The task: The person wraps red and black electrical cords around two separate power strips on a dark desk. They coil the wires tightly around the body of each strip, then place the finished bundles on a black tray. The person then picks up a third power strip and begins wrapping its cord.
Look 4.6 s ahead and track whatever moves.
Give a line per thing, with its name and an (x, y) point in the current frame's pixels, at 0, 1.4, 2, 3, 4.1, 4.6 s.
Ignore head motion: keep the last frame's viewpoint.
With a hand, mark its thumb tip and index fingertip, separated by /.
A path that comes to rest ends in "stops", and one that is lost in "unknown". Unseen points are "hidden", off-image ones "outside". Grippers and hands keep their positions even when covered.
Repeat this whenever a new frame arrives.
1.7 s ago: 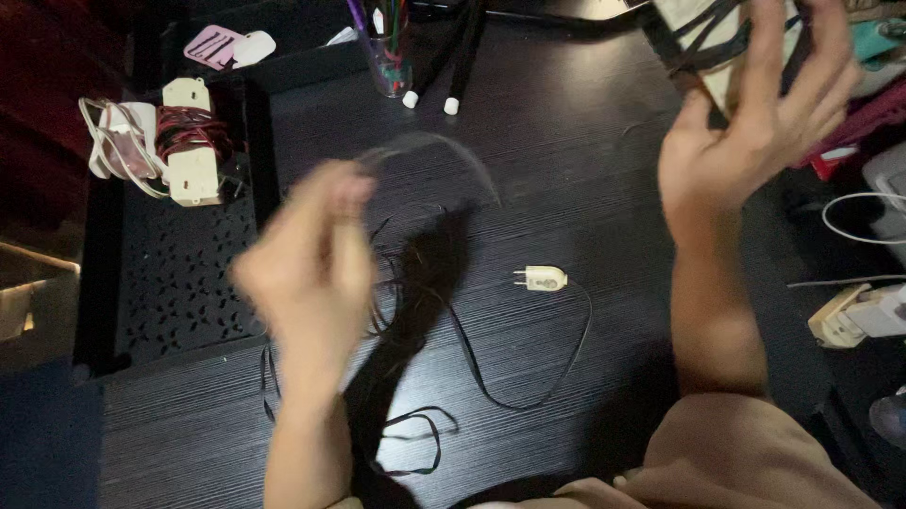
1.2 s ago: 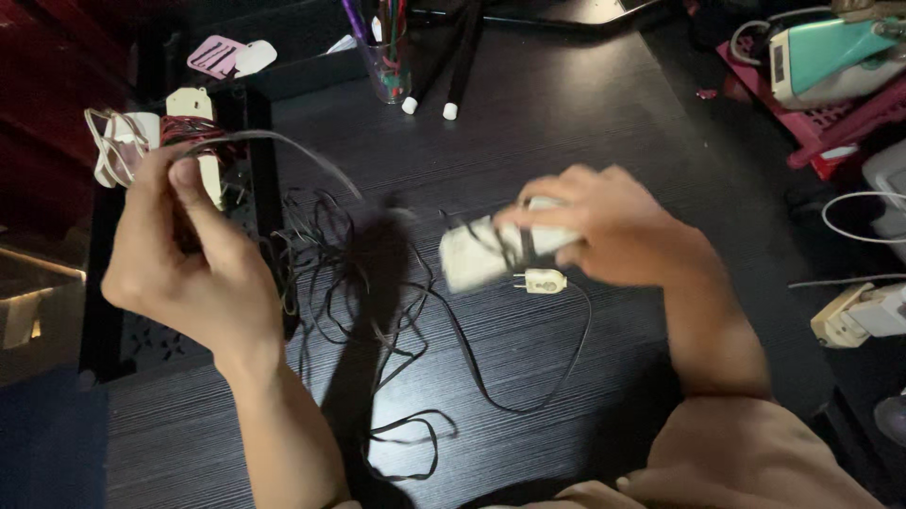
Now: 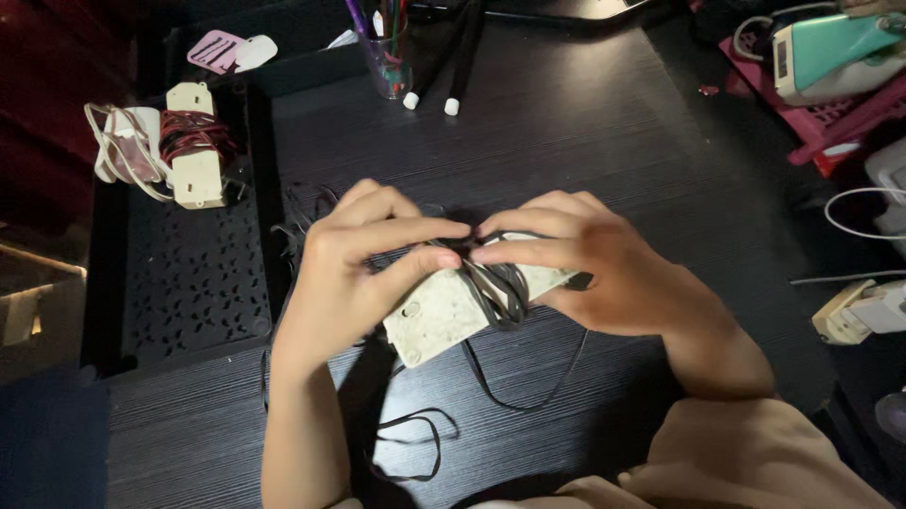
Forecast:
white power strip with black cord: (488, 293) (493, 248) (489, 272) (484, 326) stops
left hand: (456, 262)/(459, 223) (484, 297)/(455, 245) (490, 326)/(444, 235) (508, 388)/(511, 280) (502, 385)/(463, 313) (507, 387)/(469, 308)
right hand: (529, 295)/(478, 261) (553, 236)/(487, 218) (552, 258)/(488, 260) (525, 309)/(485, 319) (517, 321)/(478, 324) (519, 320)/(477, 326)

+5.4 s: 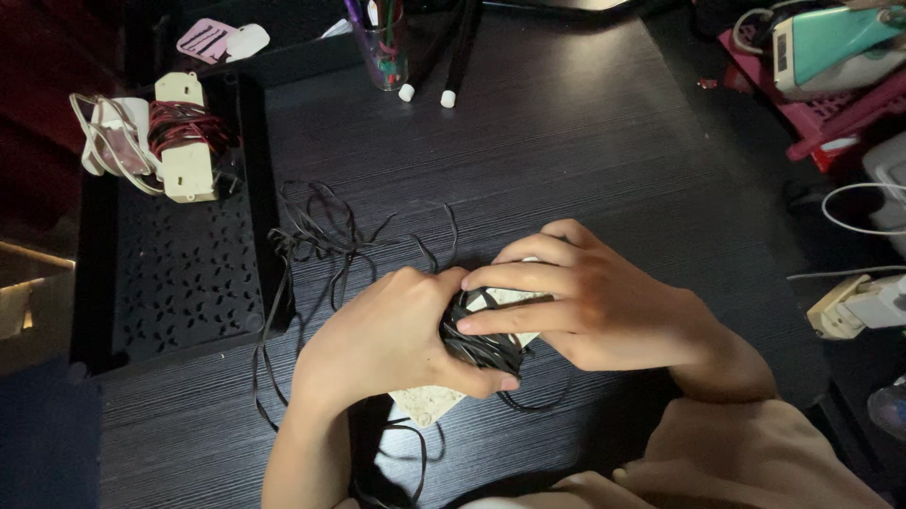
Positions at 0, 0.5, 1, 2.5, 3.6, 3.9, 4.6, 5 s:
white power strip with black cord: (478, 332) (477, 332) (477, 333) (595, 80) (590, 169) (514, 288) (524, 129) (688, 4)
left hand: (504, 387)/(465, 308) (503, 388)/(463, 311) (504, 390)/(460, 313) (527, 278)/(497, 290) (503, 303)/(511, 262) (499, 305)/(510, 262) (492, 230)/(472, 174) (504, 259)/(490, 236)
right hand: (520, 319)/(476, 325) (519, 319)/(475, 325) (518, 320)/(471, 326) (629, 140)/(612, 108) (615, 195)/(600, 183) (533, 302)/(531, 308) (538, 201)/(606, 120) (680, 84)/(738, 6)

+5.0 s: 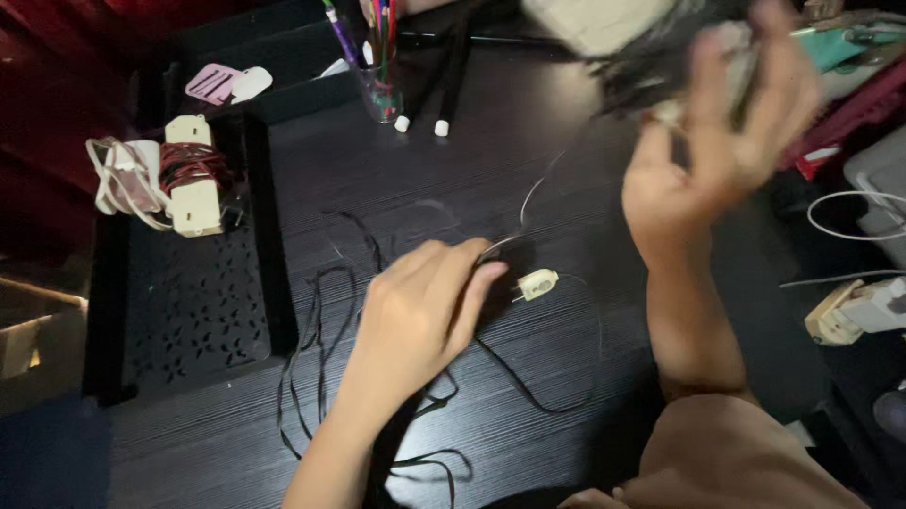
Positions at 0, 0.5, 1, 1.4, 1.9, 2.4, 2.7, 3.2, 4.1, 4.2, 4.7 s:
white power strip with black cord: (651, 35) (479, 273) (472, 331) (537, 165) (556, 83) (473, 301) (492, 229) (524, 138) (483, 263) (479, 259) (550, 93)
left hand: (498, 269)/(484, 248) (425, 227)/(388, 209) (469, 253)/(465, 222) (524, 286)/(518, 285) (433, 233)/(427, 215) (443, 250)/(450, 220) (460, 244)/(457, 218) (473, 252)/(471, 225) (432, 217)/(445, 204) (430, 211)/(446, 203) (507, 229)/(513, 197)
right hand: (654, 104)/(696, 36) (539, 256)/(479, 262) (533, 332)/(482, 306) (572, 218)/(598, 123) (585, 133)/(585, 87) (542, 297)/(497, 276) (544, 250)/(533, 189) (570, 165)/(522, 135) (532, 280)/(495, 239) (530, 276)/(499, 233) (567, 158)/(588, 100)

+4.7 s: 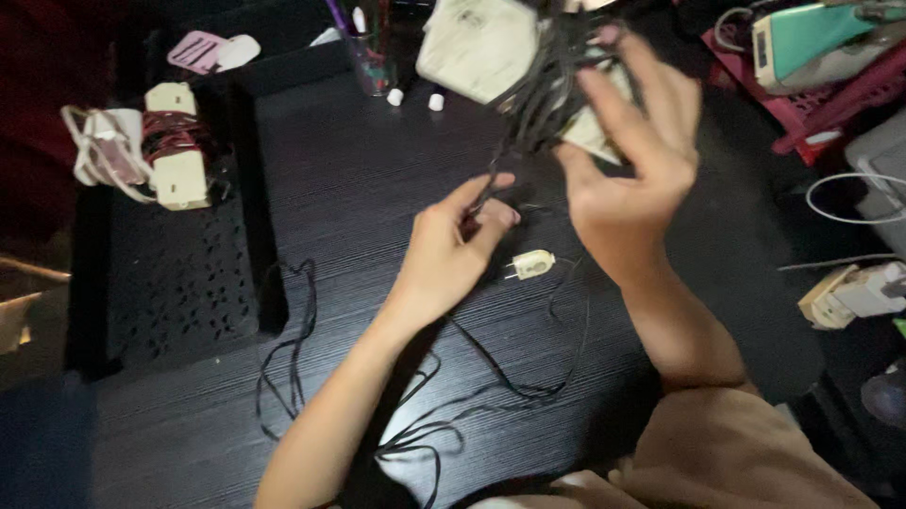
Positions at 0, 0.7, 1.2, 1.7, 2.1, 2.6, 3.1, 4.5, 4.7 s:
white power strip with black cord: (545, 73) (615, 34) (518, 218) (475, 283) (545, 118) (498, 282) (506, 281) (519, 245) (591, 121)
left hand: (502, 215)/(507, 182) (518, 276)/(527, 276) (421, 214)/(419, 186) (496, 267)/(507, 247) (506, 282)/(504, 247) (452, 258)/(444, 240) (454, 271)/(476, 262) (480, 312)/(477, 284) (471, 302)/(466, 281)
right hand: (562, 141)/(583, 80) (644, 108)/(631, 45) (532, 252)/(513, 240) (508, 305)/(521, 306) (563, 167)/(525, 140) (553, 291)/(510, 285) (551, 326)/(536, 253) (584, 316)/(589, 221) (621, 213)/(652, 130)

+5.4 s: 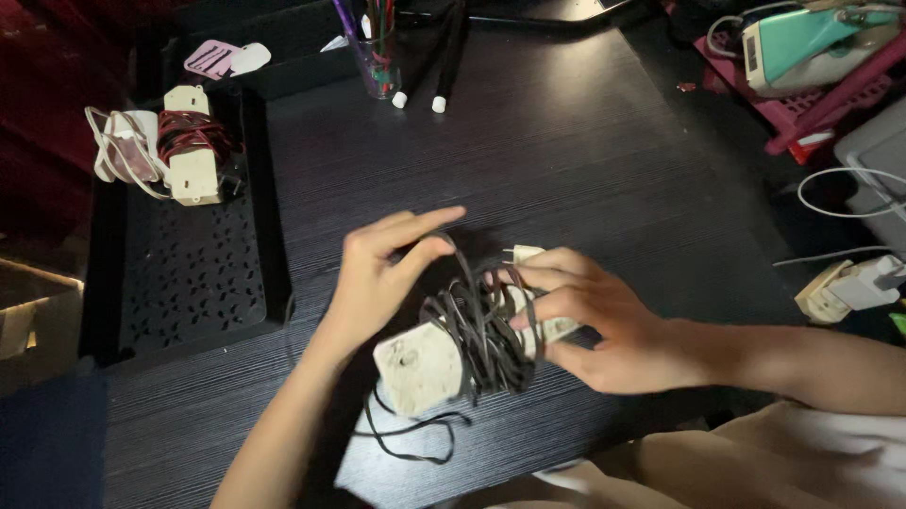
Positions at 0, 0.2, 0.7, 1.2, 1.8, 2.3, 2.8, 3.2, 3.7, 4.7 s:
white power strip with black cord: (478, 336) (479, 296) (517, 153) (542, 137) (501, 324) (515, 173) (546, 130) (485, 288) (467, 337) (468, 285)
left hand: (452, 249)/(460, 215) (486, 272)/(495, 263) (493, 277)/(488, 268) (492, 323)/(498, 302) (455, 266)/(452, 241) (494, 288)/(482, 271) (441, 282)/(456, 245) (466, 291)/(462, 249) (443, 260)/(458, 231) (363, 206)/(336, 194)
right hand: (530, 350)/(519, 318) (531, 329)/(532, 275) (552, 187)/(538, 175) (550, 194)/(544, 183) (545, 344)/(525, 300) (556, 260)/(564, 183) (560, 169)/(561, 161) (521, 303)/(508, 305) (541, 362)/(531, 325) (512, 302)/(492, 307)

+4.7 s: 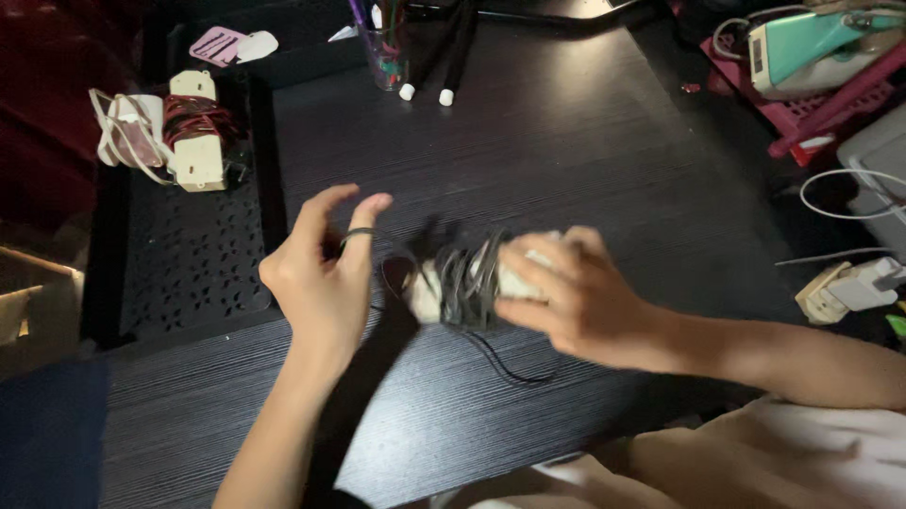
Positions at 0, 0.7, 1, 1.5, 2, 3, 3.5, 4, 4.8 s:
white power strip with black cord: (478, 283) (514, 181) (520, 174) (563, 120) (489, 349) (521, 213) (480, 383) (460, 378) (329, 305)
left hand: (377, 201)/(350, 189) (488, 278)/(484, 267) (501, 298)/(499, 290) (485, 281)/(479, 261) (471, 239)/(482, 194) (462, 290)/(451, 269) (477, 371)/(465, 262) (457, 352)/(518, 306) (336, 302)/(320, 239)
right hand: (520, 302)/(501, 306) (546, 239)/(565, 201) (558, 209)/(565, 204) (567, 170)/(556, 164) (538, 366)/(519, 337) (543, 254)/(536, 256) (512, 396)/(523, 405) (497, 393)/(500, 393) (517, 289)/(496, 290)

